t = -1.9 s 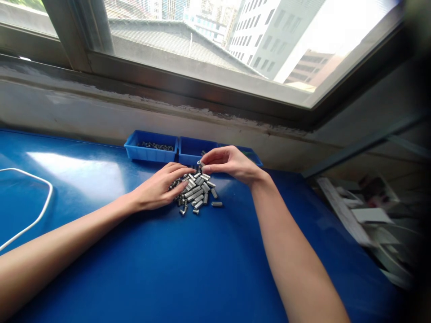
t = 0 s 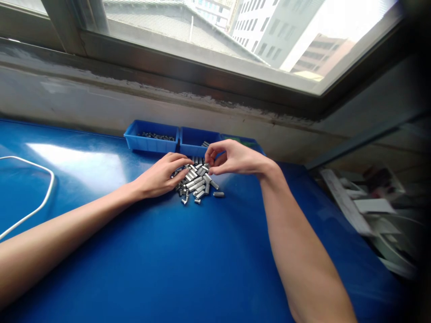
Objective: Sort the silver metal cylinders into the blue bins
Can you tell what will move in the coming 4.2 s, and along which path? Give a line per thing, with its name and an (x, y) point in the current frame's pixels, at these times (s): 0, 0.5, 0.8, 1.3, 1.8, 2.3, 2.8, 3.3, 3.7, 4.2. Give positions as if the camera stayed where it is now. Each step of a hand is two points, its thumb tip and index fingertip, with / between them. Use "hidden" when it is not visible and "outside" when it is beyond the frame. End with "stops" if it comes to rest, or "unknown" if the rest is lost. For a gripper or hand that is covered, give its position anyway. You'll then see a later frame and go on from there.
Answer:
silver metal cylinder: (207, 167) (204, 143) (197, 142) hidden hidden hidden hidden hidden hidden hidden
silver metal cylinder: (219, 195) (219, 195) (219, 195) (219, 192) (215, 179) (208, 163) hidden hidden hidden hidden
silver metal cylinder: (215, 185) (215, 185) (215, 185) (215, 185) (215, 185) (215, 185) (215, 185) (215, 185) (217, 183) (207, 170)
right hand: (210, 174)/(206, 165) (205, 145)/(207, 141) (205, 150)/(204, 145) (218, 194)/(213, 180) (217, 187)/(220, 180) (208, 168)/(205, 165) (213, 137)/(215, 139) (215, 179)/(215, 170) (217, 178)/(213, 173) (206, 164)/(205, 163)

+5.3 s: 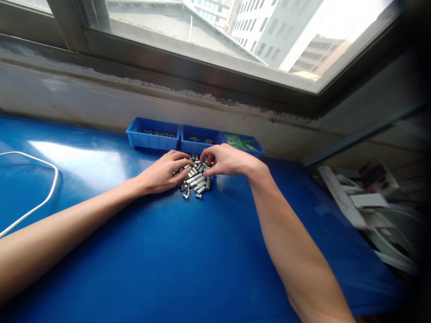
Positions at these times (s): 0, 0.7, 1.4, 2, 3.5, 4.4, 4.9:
silver metal cylinder: hidden (205, 168) (207, 139) hidden hidden hidden hidden
right hand: (206, 174)/(202, 165) (206, 173)/(206, 165) (206, 142)/(206, 140) (210, 150)/(209, 148) (202, 168)/(202, 165) (213, 150)/(209, 148) (215, 167)/(207, 164)

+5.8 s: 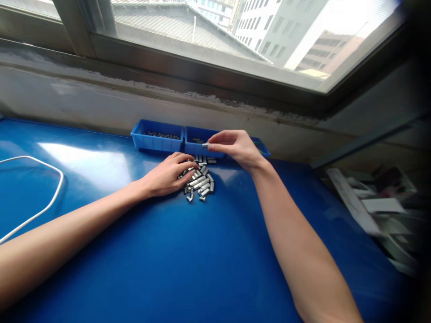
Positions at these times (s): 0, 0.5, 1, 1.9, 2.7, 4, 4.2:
silver metal cylinder: hidden hidden hidden (217, 187) (217, 187) (218, 167) (216, 161)
left hand: (194, 173)/(200, 168) (185, 174)/(195, 181) (189, 180)/(200, 182) (196, 191)/(209, 183) (195, 180)/(204, 175) (206, 176)/(209, 174) (204, 178)/(206, 180)
right hand: (208, 149)/(208, 143) (210, 188)/(210, 176) (212, 184)/(213, 174) (219, 179)/(212, 171) (212, 150)/(211, 144) (222, 167)/(221, 160) (220, 161)/(221, 160)

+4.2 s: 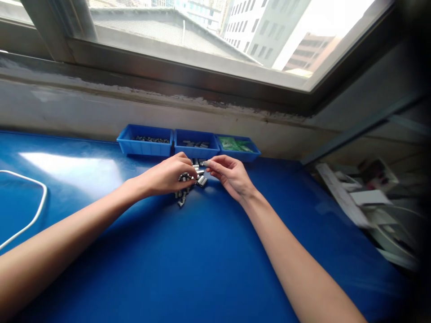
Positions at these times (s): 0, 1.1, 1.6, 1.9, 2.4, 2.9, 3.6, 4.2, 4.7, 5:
pile of metal cylinders and screws: (191, 181) (191, 181) (191, 181) (191, 181) (180, 179) (174, 173) stops
small metal screw: hidden (183, 163) (150, 133) hidden hidden hidden hidden hidden hidden hidden
small metal screw: hidden hidden hidden hidden hidden hidden (165, 172) (164, 155) (152, 138) hidden
left hand: (194, 181)/(197, 183) (187, 160)/(185, 165) (153, 127)/(150, 129) (166, 155)/(166, 155) (161, 173)/(169, 169) (156, 174)/(167, 169) (163, 175)/(168, 170) (167, 150)/(167, 156) (156, 134)/(156, 129) (161, 166)/(170, 162)
right hand: (209, 164)/(210, 162) (199, 165)/(197, 163) (188, 177)/(182, 173) (182, 187)/(177, 177) (164, 200)/(173, 178) (163, 174)/(176, 174) (179, 162)/(184, 173) stops

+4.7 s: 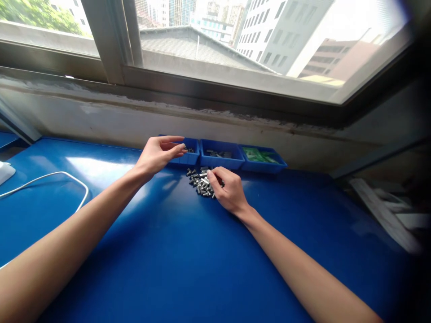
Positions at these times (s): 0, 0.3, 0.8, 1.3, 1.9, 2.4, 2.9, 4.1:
small metal screw: hidden hidden (192, 176) (201, 169) hidden hidden hidden hidden
small metal screw: hidden hidden hidden hidden hidden hidden (192, 176) (180, 143)
left hand: (190, 146)/(187, 140) (190, 174)/(196, 171) (192, 178)/(195, 176) (203, 171)/(201, 167) (186, 146)/(183, 136) (194, 181)/(201, 177) (192, 176)/(196, 173) (184, 146)/(182, 141)

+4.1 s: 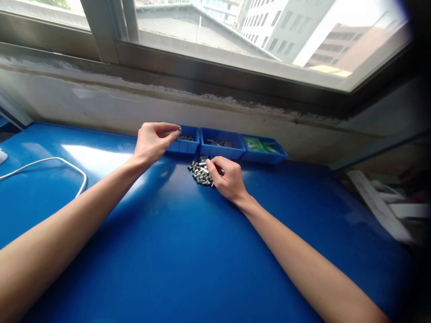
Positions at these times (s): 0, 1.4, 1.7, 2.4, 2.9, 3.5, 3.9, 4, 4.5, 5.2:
small metal screw: hidden (198, 157) (190, 141) hidden hidden hidden hidden hidden hidden hidden
small metal screw: hidden hidden hidden (192, 163) (197, 159) (184, 135) hidden hidden hidden hidden
left hand: (184, 133)/(181, 128) (200, 157)/(200, 152) (194, 142)/(191, 140) (189, 164)/(195, 163) (196, 162)/(199, 157) (189, 138)/(186, 133) (194, 147)/(197, 143) (195, 158)/(202, 156) (192, 167)/(199, 168) (192, 161)/(197, 159)

